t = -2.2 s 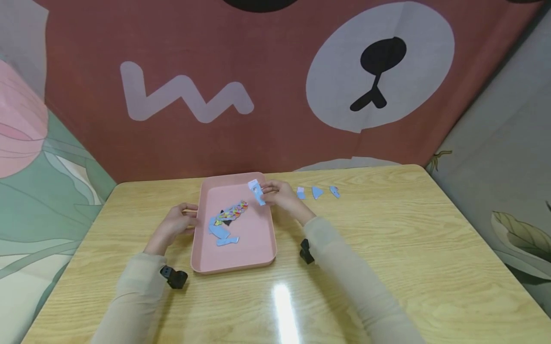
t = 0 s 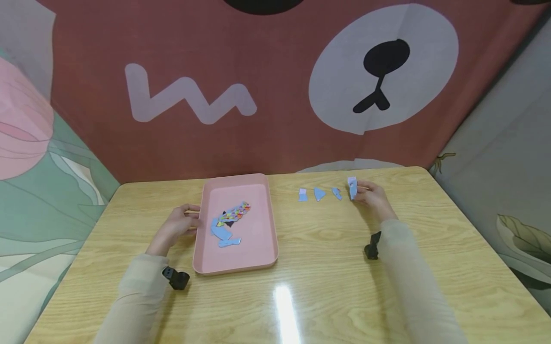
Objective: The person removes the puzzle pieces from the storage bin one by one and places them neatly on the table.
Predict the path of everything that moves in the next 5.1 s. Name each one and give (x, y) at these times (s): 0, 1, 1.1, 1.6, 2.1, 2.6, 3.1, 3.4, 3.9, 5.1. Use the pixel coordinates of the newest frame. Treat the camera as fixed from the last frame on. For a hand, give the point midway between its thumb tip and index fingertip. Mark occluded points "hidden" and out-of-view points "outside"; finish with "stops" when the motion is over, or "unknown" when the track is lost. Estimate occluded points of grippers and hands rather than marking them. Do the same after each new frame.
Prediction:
narrow blue puzzle piece: (231, 243) (231, 243) (231, 243) (231, 243) (231, 243) (231, 243) (231, 243) (231, 243) (228, 243) (235, 214)
right hand: (358, 189) (359, 193) (359, 193) (360, 193) (334, 178) (272, 199) (244, 225) (236, 235) (232, 243) (243, 218)

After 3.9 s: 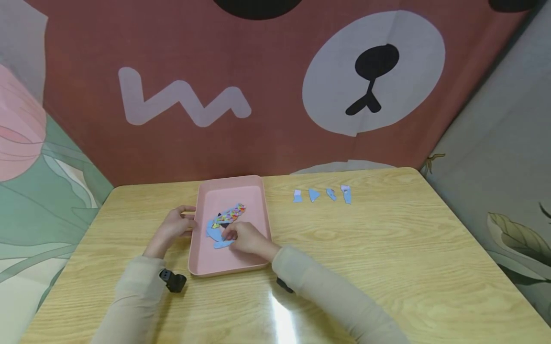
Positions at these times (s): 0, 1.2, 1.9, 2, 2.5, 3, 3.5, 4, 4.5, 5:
narrow blue puzzle piece: (224, 245) (231, 216) (272, 188) (278, 185) (307, 179) (330, 181) (345, 183) (359, 190) stops
right hand: (228, 244) (238, 219) (276, 189) (282, 185) (312, 177) (335, 178) (350, 182) (364, 189) (367, 193) (366, 195)

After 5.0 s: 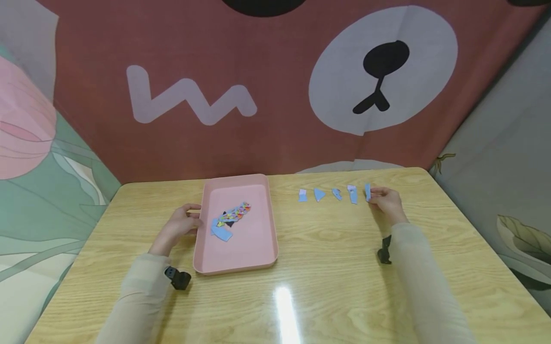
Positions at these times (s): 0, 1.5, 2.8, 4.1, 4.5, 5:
right hand: (372, 195) (292, 184) (249, 202) (243, 212) stops

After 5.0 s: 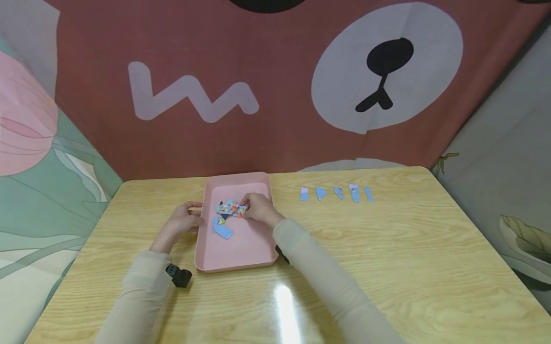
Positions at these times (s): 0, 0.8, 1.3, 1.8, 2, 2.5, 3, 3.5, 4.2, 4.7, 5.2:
multicolored patterned puzzle piece: (235, 207) (240, 198) (254, 189) (276, 191) (283, 193) (296, 202) (303, 212) (306, 213) (307, 214) stops
right hand: (243, 211) (247, 196) (262, 193) (282, 193) (289, 194) (302, 199) (307, 206) (311, 207) (313, 209) (312, 207) (279, 195)

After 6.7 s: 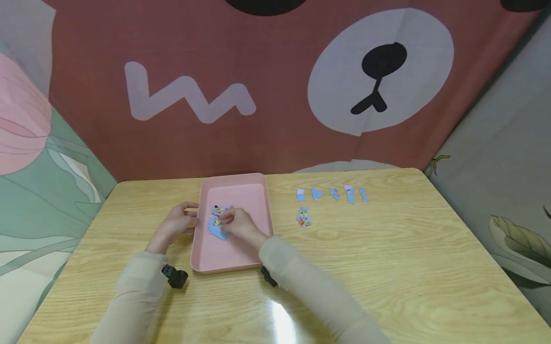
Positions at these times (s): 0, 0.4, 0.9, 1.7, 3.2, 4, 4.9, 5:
wide blue puzzle piece: (218, 232) (216, 231) (214, 232) (221, 234) (269, 209) (301, 210) (320, 214) (321, 214)
right hand: (222, 226) (221, 233) (216, 234) (223, 231) (271, 204) (302, 204) (323, 208) (324, 208)

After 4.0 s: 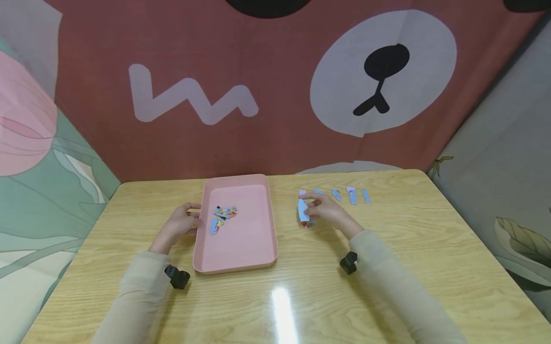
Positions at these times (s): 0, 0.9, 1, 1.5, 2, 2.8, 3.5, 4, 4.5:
wide blue puzzle piece: (303, 211) (323, 215) stops
right hand: (304, 205) (325, 209) (326, 210) (327, 211) (327, 211) (321, 199) (277, 188) (251, 193) (248, 202)

